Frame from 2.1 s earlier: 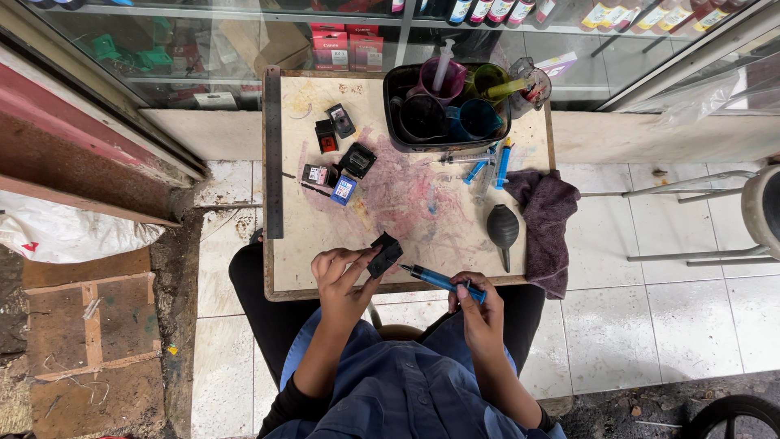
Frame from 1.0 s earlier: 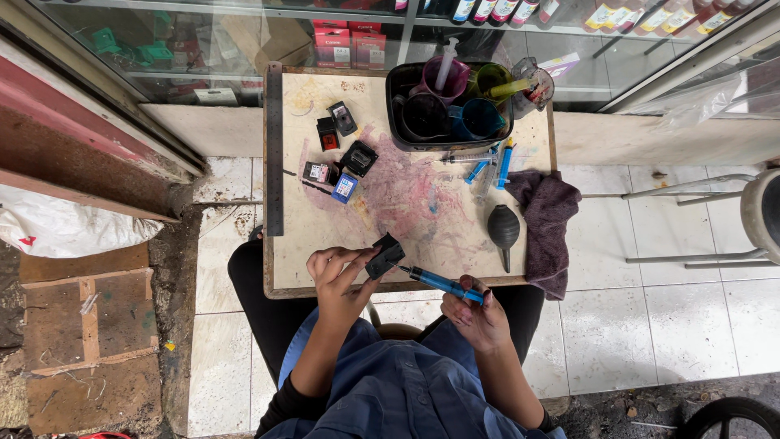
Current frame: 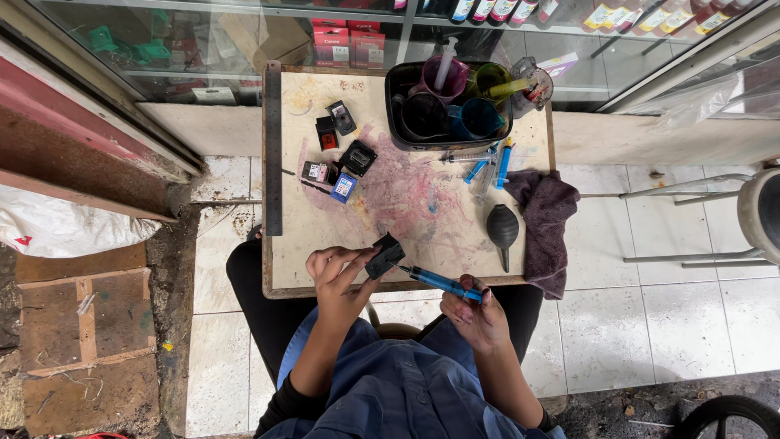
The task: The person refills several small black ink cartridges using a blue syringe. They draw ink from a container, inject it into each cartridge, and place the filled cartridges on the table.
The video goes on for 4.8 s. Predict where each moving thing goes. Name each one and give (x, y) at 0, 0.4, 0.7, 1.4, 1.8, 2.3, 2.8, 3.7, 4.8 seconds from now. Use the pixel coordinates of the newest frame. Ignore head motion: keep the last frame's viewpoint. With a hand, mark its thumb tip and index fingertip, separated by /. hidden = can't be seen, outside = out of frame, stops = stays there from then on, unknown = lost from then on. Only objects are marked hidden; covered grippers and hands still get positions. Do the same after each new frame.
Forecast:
blue syringe with needle: (444, 283) (442, 283) (443, 283) (443, 282) (443, 282) (443, 282) (444, 274) (486, 95) (445, 95)
black ink cartridge: (385, 255) (385, 255) (385, 255) (385, 256) (385, 256) (385, 258) (387, 255) (375, 212) (380, 210)
left hand: (382, 267)/(378, 253) (382, 267)/(377, 252) (381, 266)/(378, 254) (381, 266)/(377, 253) (374, 267)/(376, 254) (377, 267)/(377, 254) (379, 266)/(379, 252) (384, 230)/(362, 205) (437, 117)/(427, 82)
right hand: (487, 290)/(466, 286) (486, 292)/(465, 287) (486, 291)/(465, 288) (486, 290)/(466, 287) (487, 288)/(467, 287) (486, 290)/(467, 288) (486, 277)/(464, 275) (498, 82)/(488, 96) (435, 88)/(439, 79)

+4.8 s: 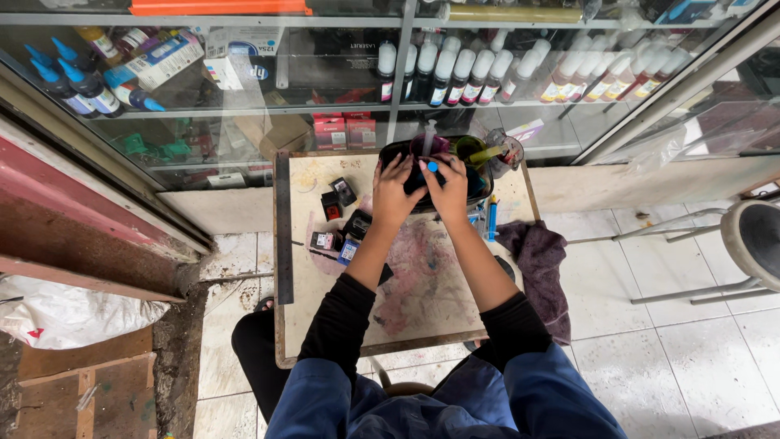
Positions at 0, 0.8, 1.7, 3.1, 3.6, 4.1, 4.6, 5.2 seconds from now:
left hand: (426, 187)/(414, 160) (420, 179)/(420, 177) (422, 184)/(423, 178) (430, 190)/(423, 171) (423, 179)/(411, 156) (399, 163)/(398, 162) (427, 176)/(423, 171) (424, 175)/(425, 163)
right hand: (421, 164)/(424, 157) (409, 169)/(410, 166) (416, 175)/(429, 183) (421, 168)/(423, 163) (423, 167)/(430, 161) stops

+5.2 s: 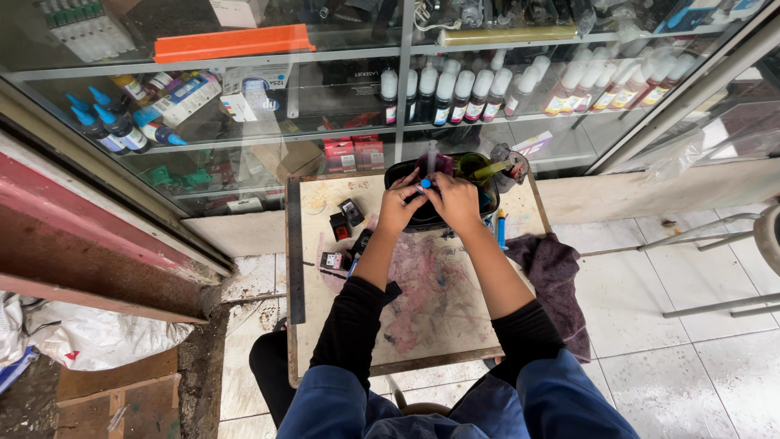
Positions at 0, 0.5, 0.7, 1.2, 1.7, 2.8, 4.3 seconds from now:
blue syringe with needle: (424, 185) (424, 185) (424, 185) (443, 187) (451, 183) (447, 235) (598, 289)
left hand: (427, 195)/(428, 184) (428, 196)/(427, 185) (429, 196)/(428, 184) (409, 205)/(392, 176) (365, 324)/(359, 307) (359, 338)/(356, 326) (354, 326)/(344, 314)
right hand: (425, 188)/(431, 177) (423, 186)/(432, 177) (424, 185)/(432, 177) (449, 172)/(456, 174) (460, 176)/(468, 172) (450, 251)/(463, 245) (628, 300)/(621, 297)

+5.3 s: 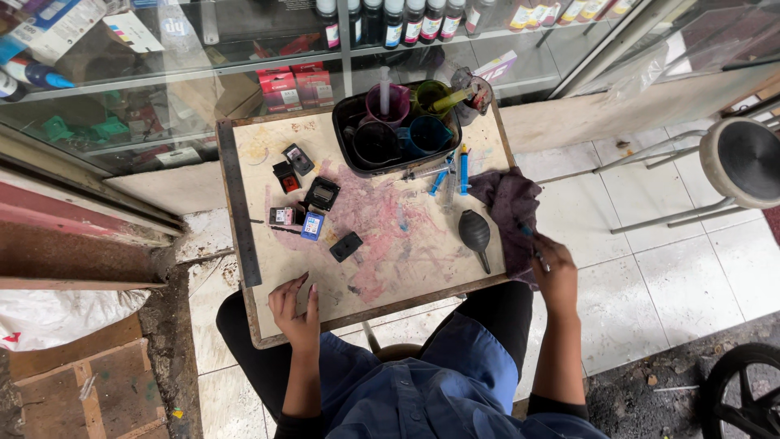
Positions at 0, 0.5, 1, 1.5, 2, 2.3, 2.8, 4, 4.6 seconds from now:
blue syringe with needle: (535, 248) (564, 256) (556, 244) (539, 247) (442, 257) (432, 263) (432, 271) (423, 311) (423, 311)
black ink cartridge: (346, 246) (346, 246) (346, 246) (346, 246) (345, 258) (328, 274) (322, 274) (359, 293) (361, 293)
left hand: (312, 284)/(307, 277) (312, 284)/(307, 277) (314, 283)/(311, 277) (346, 271)/(324, 248) (342, 274)/(331, 259) (323, 285)/(311, 287) (323, 284)/(309, 271) (356, 308)/(348, 306) (359, 308)/(351, 305)
right hand: (533, 251)/(533, 238) (562, 258)/(568, 254) (567, 241)/(563, 245) (566, 240)/(539, 243) (447, 264)/(443, 249) (442, 268)/(440, 263) (466, 278)/(439, 275) (470, 311)/(441, 319) (468, 313)/(440, 319)

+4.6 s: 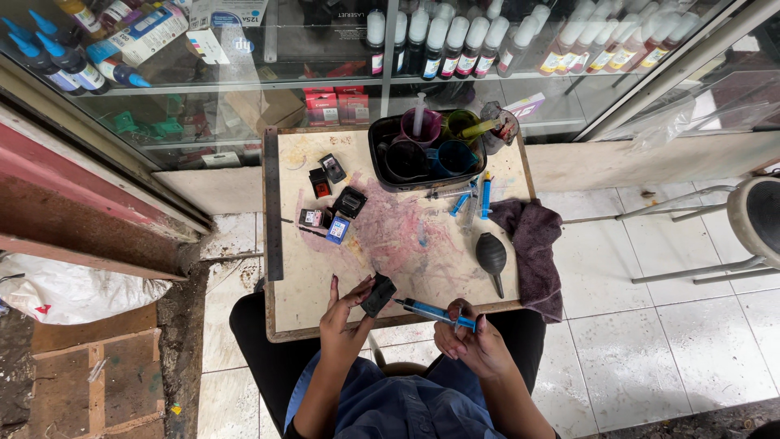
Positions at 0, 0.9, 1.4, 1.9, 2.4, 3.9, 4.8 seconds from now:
blue syringe with needle: (438, 313) (434, 314) (464, 308) (444, 315) (438, 313) (433, 313) (432, 315)
right hand: (481, 319)/(452, 325) (471, 329)/(446, 324) (508, 322)/(481, 321) (485, 325)/(460, 324) (479, 324)/(455, 323) (472, 324)/(452, 320) (470, 326)/(450, 323)

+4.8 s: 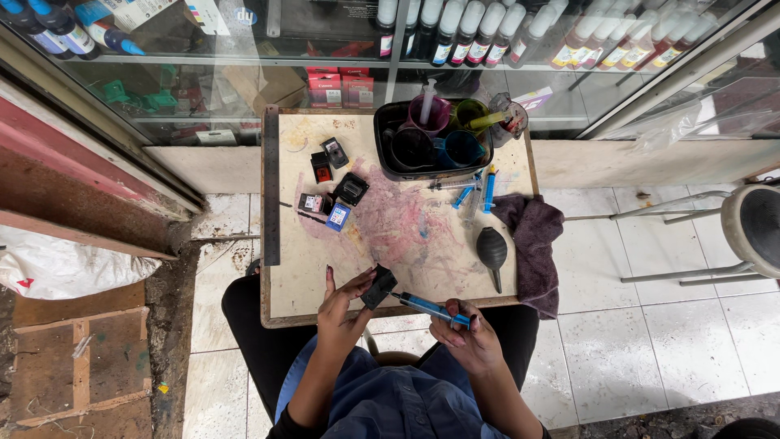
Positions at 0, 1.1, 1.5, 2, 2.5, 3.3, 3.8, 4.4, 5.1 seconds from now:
right hand: (474, 322)/(453, 318) (474, 320)/(453, 316) (474, 319)/(454, 316) (474, 314)/(454, 314) (473, 315)/(454, 315) (473, 315)/(456, 316) (472, 315)/(456, 317) (482, 310)/(450, 314) (474, 301)/(455, 308)

